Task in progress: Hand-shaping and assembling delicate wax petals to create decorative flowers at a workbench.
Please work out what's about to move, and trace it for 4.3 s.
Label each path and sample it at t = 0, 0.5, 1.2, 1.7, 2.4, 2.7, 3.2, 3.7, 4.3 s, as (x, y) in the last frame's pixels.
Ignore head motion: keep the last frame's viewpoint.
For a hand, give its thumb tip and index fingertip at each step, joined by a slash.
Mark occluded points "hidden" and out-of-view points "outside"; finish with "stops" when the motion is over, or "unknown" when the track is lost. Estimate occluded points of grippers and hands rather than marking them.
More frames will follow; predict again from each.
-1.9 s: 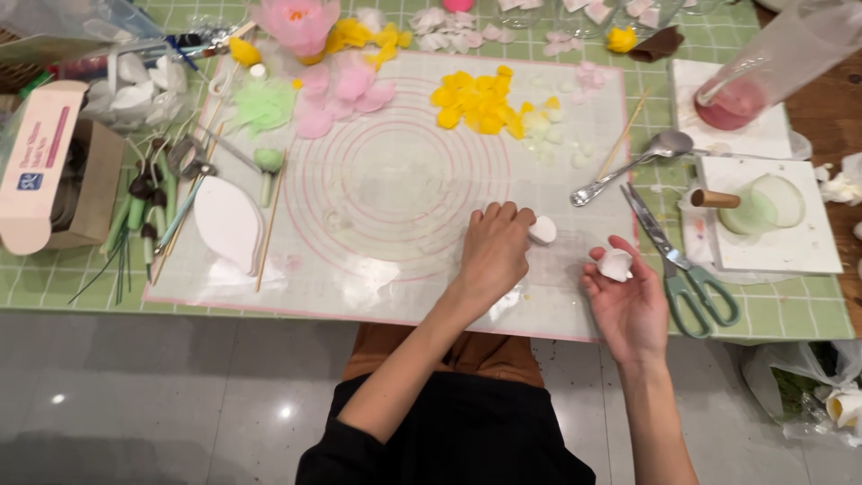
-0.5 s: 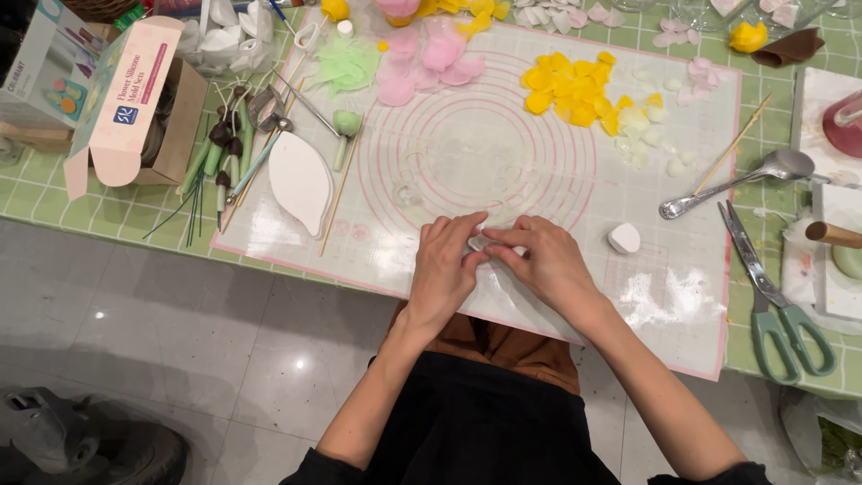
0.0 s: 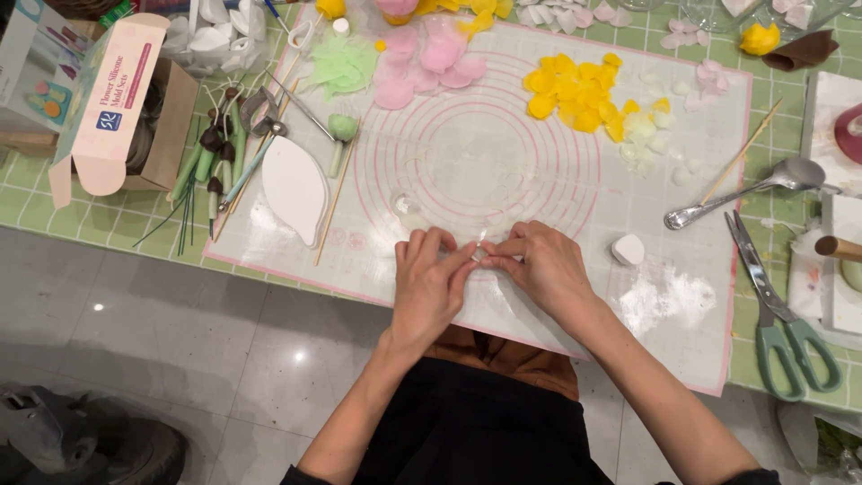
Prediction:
left hand: (473, 266)/(475, 244) (473, 262)/(475, 245) (477, 266)/(453, 248) (471, 263)/(467, 235) (476, 255)/(460, 245) (479, 268)/(476, 242) (479, 266)/(482, 245) (479, 274)/(477, 237) (473, 252)/(485, 235)
right hand: (485, 264)/(490, 255) (483, 265)/(486, 255) (486, 268)/(486, 254) (487, 267)/(484, 255) (492, 264)/(486, 250) (497, 265)/(486, 222) (492, 269)/(487, 242) (491, 269)/(488, 241) (502, 272)/(499, 236)

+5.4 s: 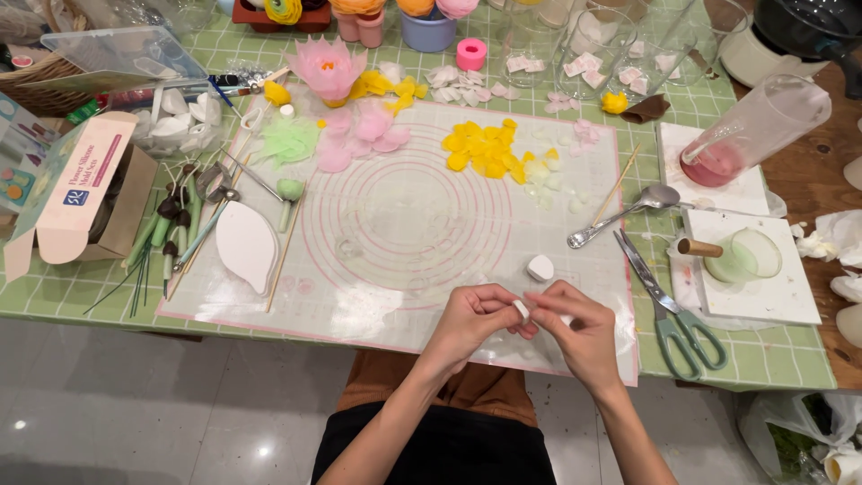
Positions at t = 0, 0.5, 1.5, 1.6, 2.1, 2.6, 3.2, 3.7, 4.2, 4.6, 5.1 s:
white concave petal mold half: (567, 319) (561, 308) (550, 290) (553, 287) (543, 287) (543, 296) (551, 298) (574, 291) stops
white flat-backed petal mold half: (540, 267) (540, 267) (540, 267) (540, 267) (540, 267) (540, 267) (540, 264) (540, 262) (574, 275) (570, 280) (581, 278)
small white ring petal cutter: (520, 309) (514, 286) hidden hidden hidden hidden hidden hidden hidden hidden hidden
pale translucent wax petal: hidden (544, 291) (552, 284) (554, 283) (544, 284) (544, 293) (551, 297) (574, 289) hidden hidden hidden
left hand: (518, 311)/(525, 311) (508, 285)/(515, 271) (549, 282)/(542, 278) (549, 282)/(540, 281) (540, 272)/(532, 271) (536, 285)/(542, 282) (547, 286)/(546, 281) (545, 283)/(545, 243) (586, 294)/(571, 252) (579, 296)/(569, 263) (566, 294)/(552, 250)
right hand: (533, 316)/(527, 294) (553, 287)/(545, 285) (570, 277)/(544, 266) (572, 277)/(543, 264) (562, 283)/(537, 268) (561, 290)/(538, 278) (570, 292)/(546, 286) (598, 288)/(570, 279) (599, 283)/(565, 269) (592, 284)/(565, 270) (593, 289)/(582, 265)

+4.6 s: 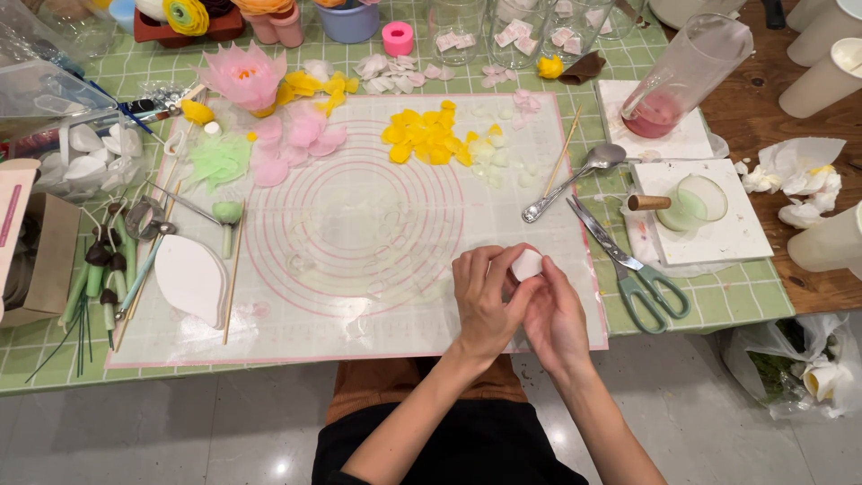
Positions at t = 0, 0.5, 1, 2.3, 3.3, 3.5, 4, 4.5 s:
white concave petal mold half: (535, 272) (533, 273) (526, 283) (521, 271) (544, 257) (548, 256) stops
white flat-backed petal mold half: (527, 264) (538, 260) (526, 277) (520, 266) (527, 238) (502, 248) (498, 249) (494, 249)
left hand: (539, 279)/(521, 247) (521, 281)/(502, 237) (526, 284)/(526, 262) (520, 261)/(520, 255) (527, 251)/(524, 231) (513, 260)/(499, 237) (539, 268)/(534, 255) (492, 184)/(487, 155)
right hand: (553, 263)/(525, 252) (551, 269)/(539, 245) (536, 287)/(532, 268) (529, 273)/(524, 256) (557, 259)/(541, 239) (564, 257)/(546, 238) (559, 264)/(548, 248) (563, 263)/(553, 245)

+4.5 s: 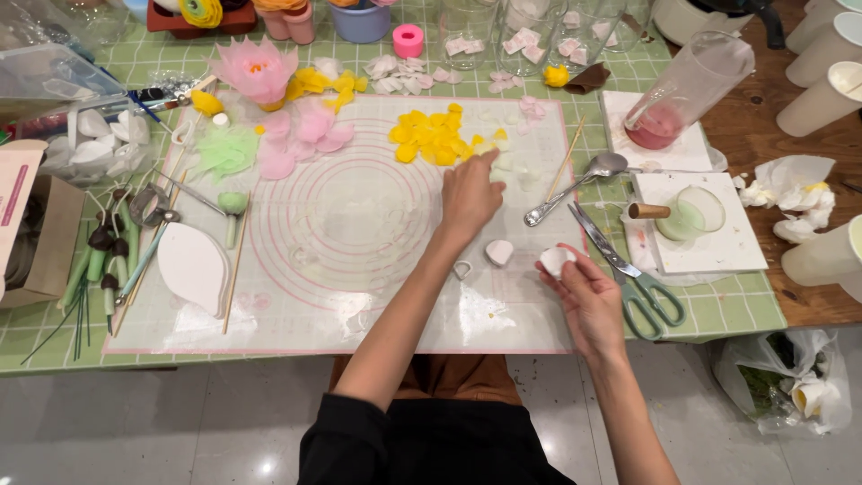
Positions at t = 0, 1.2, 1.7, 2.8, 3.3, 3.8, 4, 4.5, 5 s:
white concave petal mold half: (556, 261) (403, 264) (355, 262) hidden hidden hidden hidden (359, 250) (359, 253)
small white ring petal cutter: (462, 269) (306, 270) (314, 264) (317, 264) (322, 261) (324, 258) (317, 261) stops
left hand: (500, 185)/(497, 157) (323, 276)/(304, 262) (325, 274)/(309, 257) (319, 271)/(314, 260) (325, 273)/(317, 274) (324, 270)/(313, 263) (324, 274)/(313, 262) (335, 272)/(318, 265) (333, 275)/(320, 265)
right hand: (567, 265)/(558, 248) (376, 268)/(370, 259) (331, 270)/(324, 258) (324, 267)/(331, 262) (324, 266)/(338, 265) (327, 264)/(341, 267) (329, 269)/(331, 260) (336, 272)/(324, 255) (341, 279)/(323, 245)

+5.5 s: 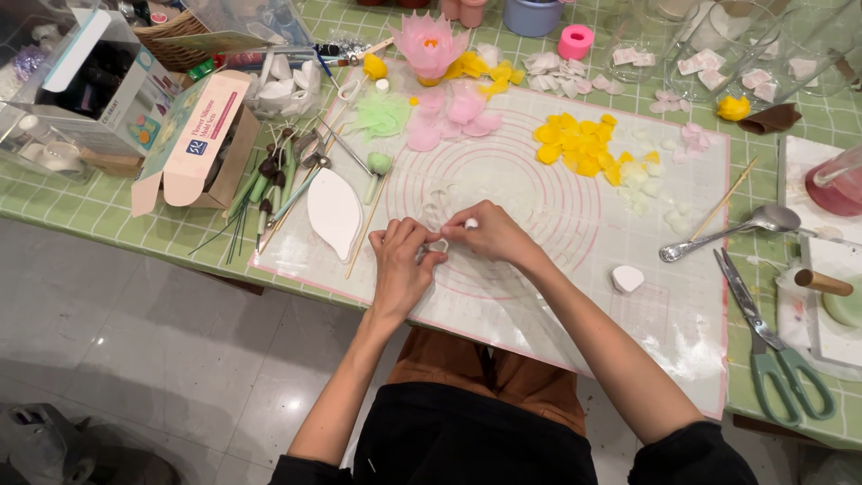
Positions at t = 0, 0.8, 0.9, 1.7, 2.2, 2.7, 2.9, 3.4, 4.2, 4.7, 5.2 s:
white concave petal mold half: (471, 224) (467, 224) (477, 228) (471, 238) (474, 240) (471, 239) (471, 240) (507, 233) (659, 298) (658, 303) (678, 313)
small white ring petal cutter: (438, 245) (439, 243) (436, 243) (437, 245) (432, 245) (432, 240) (433, 240) (437, 192) (620, 276) (618, 287) (632, 291)
left hand: (442, 257)/(437, 243) (439, 253)/(439, 240) (438, 257)/(436, 232) (443, 258)/(440, 243) (437, 264)/(433, 250) (440, 255)/(427, 246) (437, 255)/(428, 245) (444, 200)/(442, 179) (618, 272)/(620, 268) (616, 284)/(619, 276) (626, 287)/(626, 284)
right hand: (446, 234)/(448, 235) (447, 230)/(449, 231) (456, 239)/(448, 229) (451, 253)/(451, 248) (447, 261)/(454, 252) (446, 260)/(455, 243) (445, 262)/(454, 244) (469, 237)/(472, 202) (627, 285)/(620, 260) (621, 288)/(615, 266) (647, 293)/(635, 292)

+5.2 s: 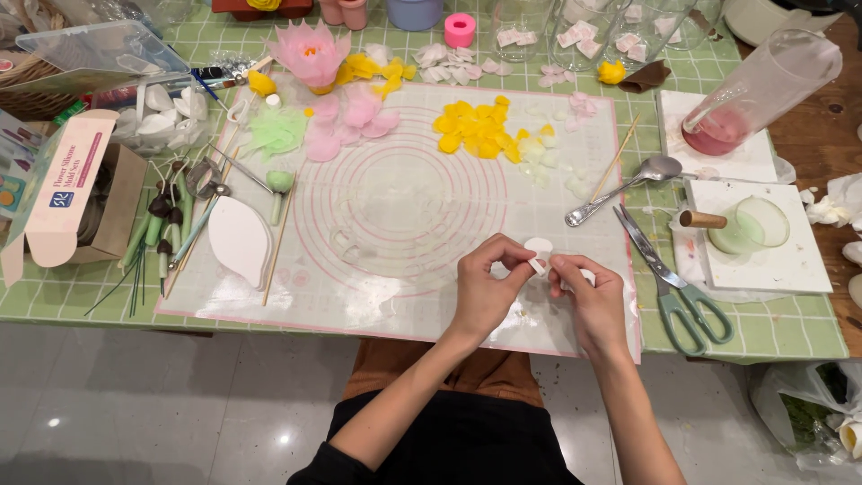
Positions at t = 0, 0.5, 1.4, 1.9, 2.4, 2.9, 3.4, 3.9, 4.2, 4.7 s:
white concave petal mold half: (587, 276) (589, 282) (551, 276) (557, 269) (591, 263) (583, 261) (575, 267) (566, 273) stops
white flat-backed petal mold half: (539, 247) (539, 247) hidden hidden (536, 244) (548, 244) (566, 266) stops
pale translucent wax petal: hidden (554, 259) (557, 262) (559, 263) (591, 260) (583, 259) hidden hidden hidden hidden
left hand: (532, 263)/(530, 260) (532, 263)/(535, 246) (542, 269)/(535, 267) (550, 261)/(544, 255) (534, 255)/(538, 229) (552, 267)/(553, 229) (555, 280)/(580, 252) (574, 286)/(575, 240) (569, 271)/(575, 253) (562, 260)/(577, 249)
right hand: (557, 263)/(547, 264) (570, 262)/(560, 258) (570, 260)/(548, 256) (564, 269)/(552, 248) (599, 268)/(591, 248) (609, 261)/(586, 244) (594, 260)/(565, 252) (576, 273)/(566, 253) (570, 278)/(566, 259) (571, 270)/(565, 252)

